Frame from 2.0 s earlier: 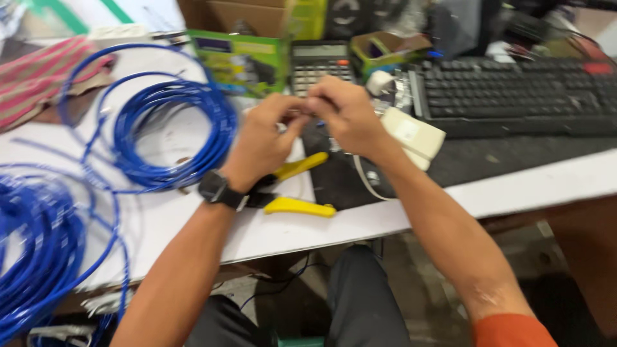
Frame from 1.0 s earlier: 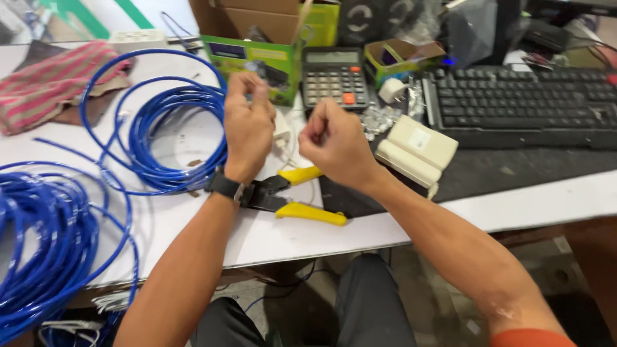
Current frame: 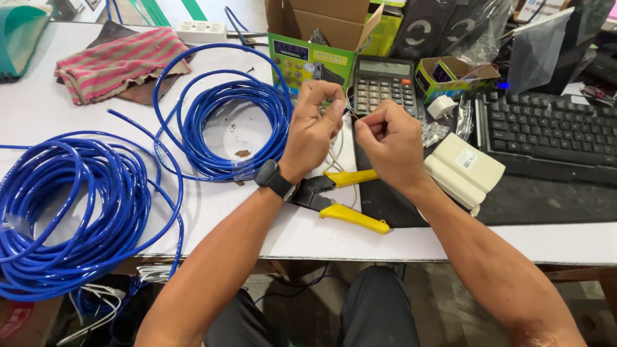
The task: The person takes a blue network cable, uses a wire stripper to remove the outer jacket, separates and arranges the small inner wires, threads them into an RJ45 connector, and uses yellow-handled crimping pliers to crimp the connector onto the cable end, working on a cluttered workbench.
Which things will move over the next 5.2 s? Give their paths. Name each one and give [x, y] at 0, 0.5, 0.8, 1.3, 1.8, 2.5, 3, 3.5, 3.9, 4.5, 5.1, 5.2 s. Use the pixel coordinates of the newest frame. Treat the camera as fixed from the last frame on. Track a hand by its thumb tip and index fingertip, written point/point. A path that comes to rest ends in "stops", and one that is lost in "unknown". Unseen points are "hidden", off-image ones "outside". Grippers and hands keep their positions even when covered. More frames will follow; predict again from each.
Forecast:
smaller coil of blue network cable: [234, 123] [233, 124] [231, 123] [236, 125] [239, 126] [238, 119] [240, 120] [247, 118] [253, 134] [240, 114] [262, 144] [260, 145]
left hand: [341, 102]/[342, 102] [332, 105]/[335, 112] [322, 98]/[327, 89] [334, 116]/[347, 130] [341, 107]/[345, 107] [347, 115]/[347, 112] [353, 125]/[355, 120] [333, 104]/[339, 99] [303, 86]/[307, 75] [217, 118]/[208, 84] [280, 114]/[276, 113] [321, 92]/[321, 94]
right hand: [357, 123]/[368, 126] [361, 120]/[371, 124] [362, 120]/[371, 123] [374, 112]/[381, 114] [372, 112]/[375, 102] [355, 142]/[355, 103] [385, 114]/[374, 115] [424, 80]/[415, 83] [382, 112]/[382, 88] [382, 96]/[387, 90] [393, 88]/[390, 81] [387, 92]/[384, 85]

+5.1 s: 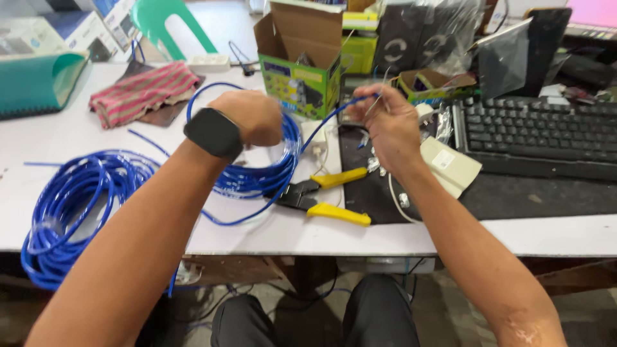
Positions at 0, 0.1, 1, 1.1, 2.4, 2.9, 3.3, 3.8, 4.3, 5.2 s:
smaller coil of blue network cable: [255, 154] [253, 155] [235, 149] stops
left hand: [271, 128]/[269, 128] [304, 107]/[306, 108] [350, 115]/[350, 110] [351, 116]/[349, 118] [344, 113]/[342, 110] [350, 118]/[350, 124] [355, 129]/[356, 128] [348, 125]/[346, 123] [345, 119]/[344, 121] [350, 125]/[346, 122]
right hand: [369, 100]/[366, 94] [365, 104]/[360, 97] [357, 129]/[342, 122] [361, 126]/[346, 121] [351, 124]/[357, 103] [364, 113]/[361, 113] [362, 118]/[363, 122] [361, 114]/[355, 116] [358, 114]/[356, 119] [363, 112]/[362, 121]

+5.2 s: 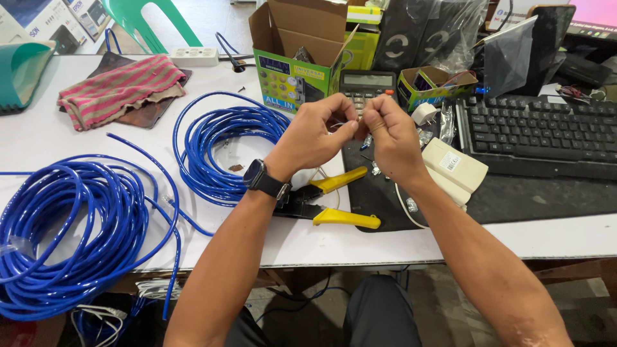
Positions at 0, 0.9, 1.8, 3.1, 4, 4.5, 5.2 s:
smaller coil of blue network cable: [229, 151] [230, 151] [229, 151] [248, 155] [267, 190] [287, 190] [293, 192]
left hand: [355, 125]/[351, 122] [357, 125]/[351, 124] [344, 120]/[357, 121] [335, 97]/[331, 96] [295, 55]/[293, 61] [337, 109]/[338, 104] [329, 114]/[331, 113]
right hand: [367, 110]/[365, 120] [368, 108]/[367, 114] [364, 115]/[363, 118] [338, 140]/[345, 136] [335, 198]/[300, 196] [360, 145]/[349, 124] [344, 106]/[343, 107]

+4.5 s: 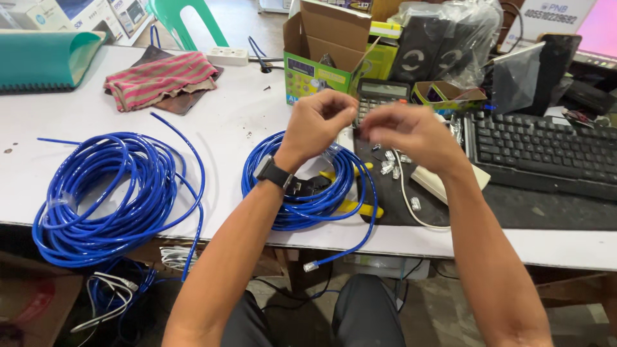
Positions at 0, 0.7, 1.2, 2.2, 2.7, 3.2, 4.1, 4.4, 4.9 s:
left hand: [353, 111]/[354, 106] [346, 114]/[348, 114] [354, 119]/[351, 117] [329, 107]/[333, 109] [333, 109]/[335, 112] [339, 105]/[341, 106] [338, 98]/[342, 101] stops
right hand: [371, 144]/[363, 125] [360, 109]/[359, 110] [357, 114]/[359, 106] [341, 130]/[344, 125] [358, 120]/[353, 114] [362, 117]/[357, 111] [369, 112]/[358, 107] [366, 113]/[356, 108] [363, 115]/[357, 111]

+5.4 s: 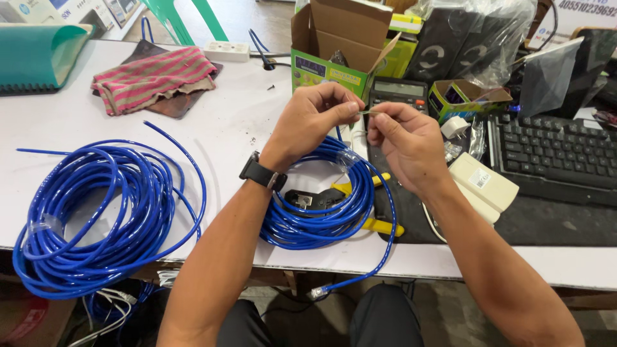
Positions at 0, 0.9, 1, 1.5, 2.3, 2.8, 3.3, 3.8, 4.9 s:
left hand: [354, 105]/[358, 106] [348, 97]/[351, 102] [348, 97]/[352, 102] [349, 97]/[353, 102] [349, 101]/[353, 104] [358, 108]/[360, 111] [358, 111]/[358, 114] [375, 131]/[371, 130] [360, 112]/[363, 115]
right hand: [382, 118]/[376, 111] [378, 124]/[369, 114] [376, 123]/[368, 116] [381, 120]/[373, 112] [379, 120]/[372, 111] [373, 130]/[371, 122] [378, 122]/[378, 118] [387, 117]/[386, 120] [378, 124]/[381, 117]

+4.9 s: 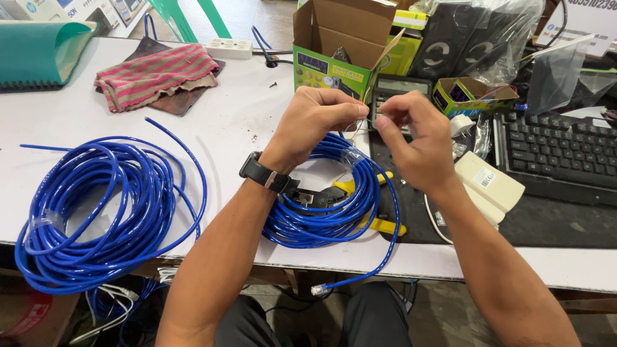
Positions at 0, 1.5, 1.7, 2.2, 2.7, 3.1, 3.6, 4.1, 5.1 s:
smaller coil of blue network cable: [320, 191] [320, 191] [320, 191] [320, 191] [321, 191] [320, 192] [325, 194] [331, 196] [352, 192]
left hand: [361, 109]/[364, 112] [363, 110]/[366, 112] [365, 110]/[368, 113] [365, 108]/[368, 112] [361, 107]/[364, 109] [376, 127]/[380, 125] [378, 123]/[376, 120] [406, 142]/[403, 139] [491, 159]/[483, 158]
right hand: [379, 122]/[382, 114] [356, 141]/[367, 123] [352, 142]/[370, 123] [354, 136]/[370, 121] [373, 125]/[378, 118] [389, 107]/[390, 113] [391, 107]/[390, 109] [584, 183]/[578, 171] outside

